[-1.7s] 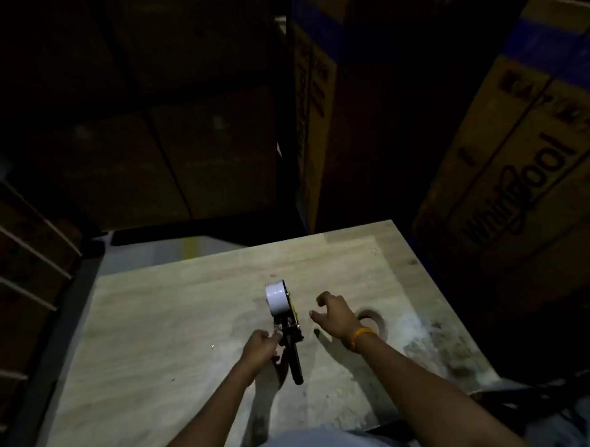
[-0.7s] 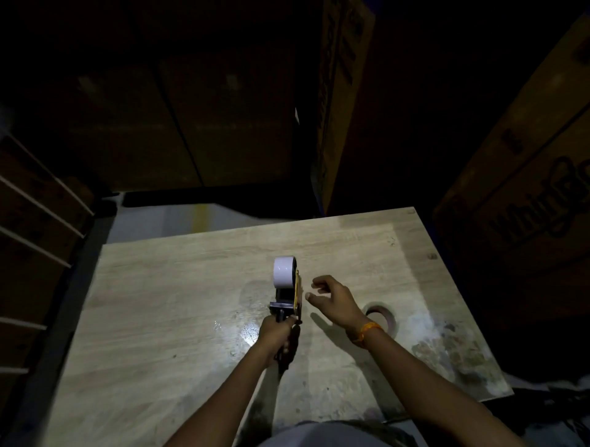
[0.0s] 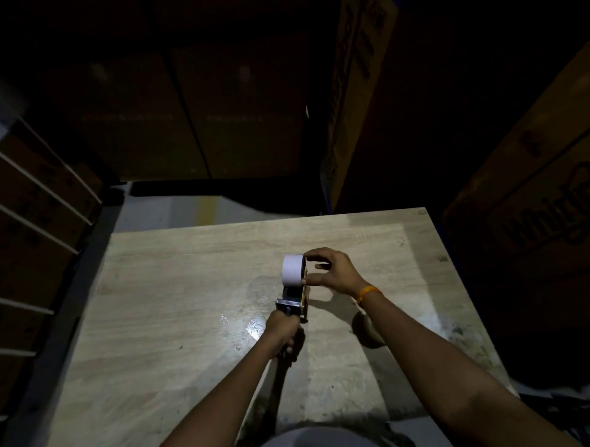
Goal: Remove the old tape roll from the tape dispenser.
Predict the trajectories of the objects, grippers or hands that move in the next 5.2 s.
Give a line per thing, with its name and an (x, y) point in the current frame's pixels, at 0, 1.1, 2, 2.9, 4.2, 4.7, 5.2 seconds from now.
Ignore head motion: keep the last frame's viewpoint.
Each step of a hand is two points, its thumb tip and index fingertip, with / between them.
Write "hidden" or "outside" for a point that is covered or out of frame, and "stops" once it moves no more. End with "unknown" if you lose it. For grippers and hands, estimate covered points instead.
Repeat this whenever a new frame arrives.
yellow and black tape dispenser: (293, 300) (294, 301) (278, 299) (281, 300) (277, 300) stops
empty whitish tape roll: (294, 270) (293, 269) (296, 279) (306, 293) (299, 296) (299, 296) (287, 274)
left hand: (296, 319)/(296, 324) (300, 320)/(295, 321) (284, 328)/(278, 322) (281, 331)/(270, 321) (269, 323)/(260, 316) (267, 322)/(258, 318) (269, 314)/(261, 314)
right hand: (304, 282)/(307, 256) (289, 288)/(293, 256) (291, 300)/(300, 269) (311, 281)/(317, 286) (306, 318)/(288, 280) (315, 317)/(280, 282) (293, 291)/(285, 259)

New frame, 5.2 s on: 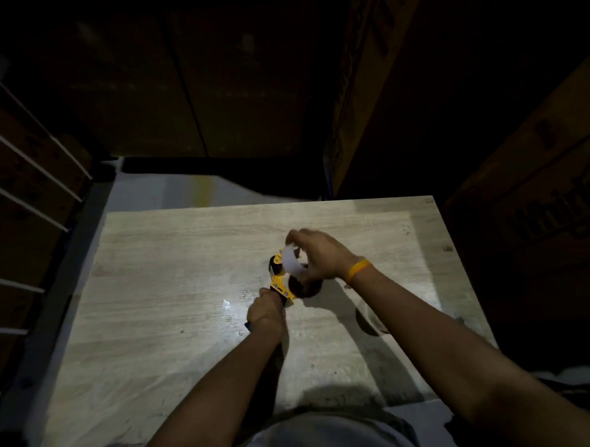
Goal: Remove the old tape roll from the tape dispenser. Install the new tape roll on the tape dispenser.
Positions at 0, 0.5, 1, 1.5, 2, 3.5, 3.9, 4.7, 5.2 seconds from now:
yellow and black tape dispenser: (281, 284) (284, 286) (284, 290) (284, 290) (284, 290) (287, 295) stops
empty whitish tape roll: (295, 261) (373, 270) stops
full clear tape roll: (376, 316) (376, 316) (376, 316) (393, 315) (372, 304) (309, 279) (306, 280) (301, 272) (302, 276)
left hand: (274, 300)/(264, 299) (276, 321)/(253, 291) (262, 347)/(242, 336) (259, 368)/(228, 360) (258, 371)/(229, 366) (277, 344)/(260, 341) (283, 342)/(263, 347) (306, 346)/(290, 341) (305, 347)/(290, 343)
right hand: (301, 279)/(293, 245) (362, 284)/(379, 260) (381, 326)/(413, 297) (381, 335)/(400, 302) (362, 323)/(377, 275) (304, 276)/(305, 264) (311, 272)/(328, 272) (291, 303)/(279, 294) (302, 285)/(300, 267)

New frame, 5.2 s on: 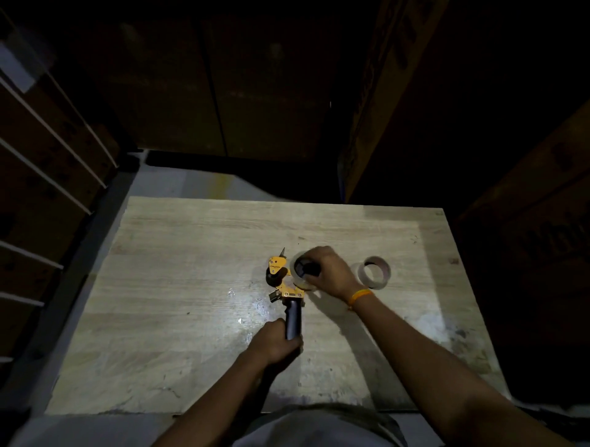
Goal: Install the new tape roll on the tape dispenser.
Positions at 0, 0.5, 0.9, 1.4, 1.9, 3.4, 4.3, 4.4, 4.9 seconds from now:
left hand: (303, 338)/(289, 335) (306, 337)/(292, 332) (304, 337)/(288, 333) (302, 336)/(286, 333) (300, 337)/(286, 333) (286, 282)/(286, 280) (290, 276)/(282, 273) (287, 281)/(282, 280) (279, 302)/(274, 301)
right hand: (306, 279)/(305, 262) (316, 285)/(308, 244) (320, 260)/(316, 248) (311, 281)/(305, 263) (296, 282)/(293, 270) (308, 288)/(308, 262) (316, 282)/(309, 263) (318, 280)/(309, 263) (297, 316)/(318, 297)

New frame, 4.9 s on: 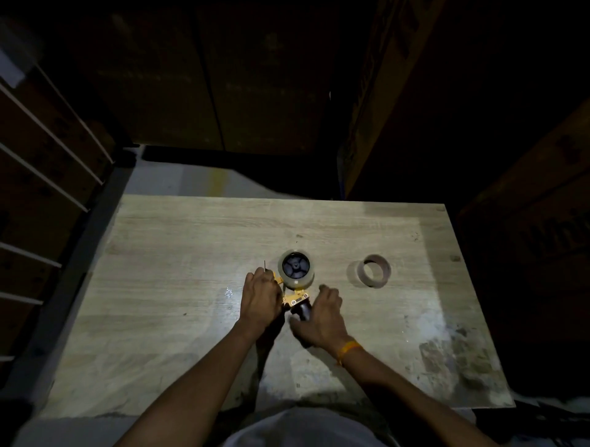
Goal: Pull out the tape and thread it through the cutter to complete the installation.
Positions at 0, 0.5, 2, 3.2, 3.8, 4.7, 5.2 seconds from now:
yellow and black tape dispenser: (294, 296) (293, 298) (299, 296) (300, 310) (300, 297) (303, 291) (307, 282)
full clear tape roll: (296, 269) (293, 270) (304, 277) (298, 291) (295, 279) hidden hidden
left hand: (277, 303)/(272, 302) (275, 312)/(271, 312) (261, 271)/(264, 271) (279, 262)/(281, 256) (281, 244)/(284, 244) (288, 237)/(294, 241) (297, 233)/(302, 237)
right hand: (294, 318)/(317, 297) (300, 317)/(312, 312) (311, 325)/(317, 332) (302, 342)/(307, 348) (306, 313)/(306, 330) (306, 308)/(308, 323) (310, 292)/(309, 319)

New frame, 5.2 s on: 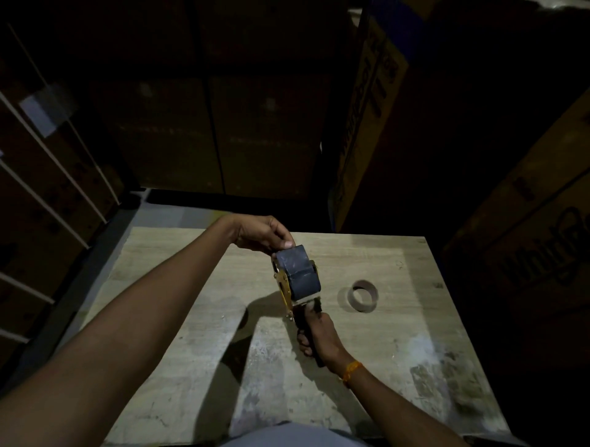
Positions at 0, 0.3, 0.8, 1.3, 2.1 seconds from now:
yellow and black tape dispenser: (299, 295) (301, 294) (302, 296) (303, 293) (292, 305)
left hand: (290, 249)/(294, 253) (292, 249)/(298, 253) (279, 251)/(282, 253) (259, 305)/(263, 311) (257, 338)/(263, 343)
right hand: (302, 303)/(301, 330) (307, 299)/(303, 329) (293, 313)/(302, 334) (299, 315)/(303, 321) (285, 331)/(301, 329)

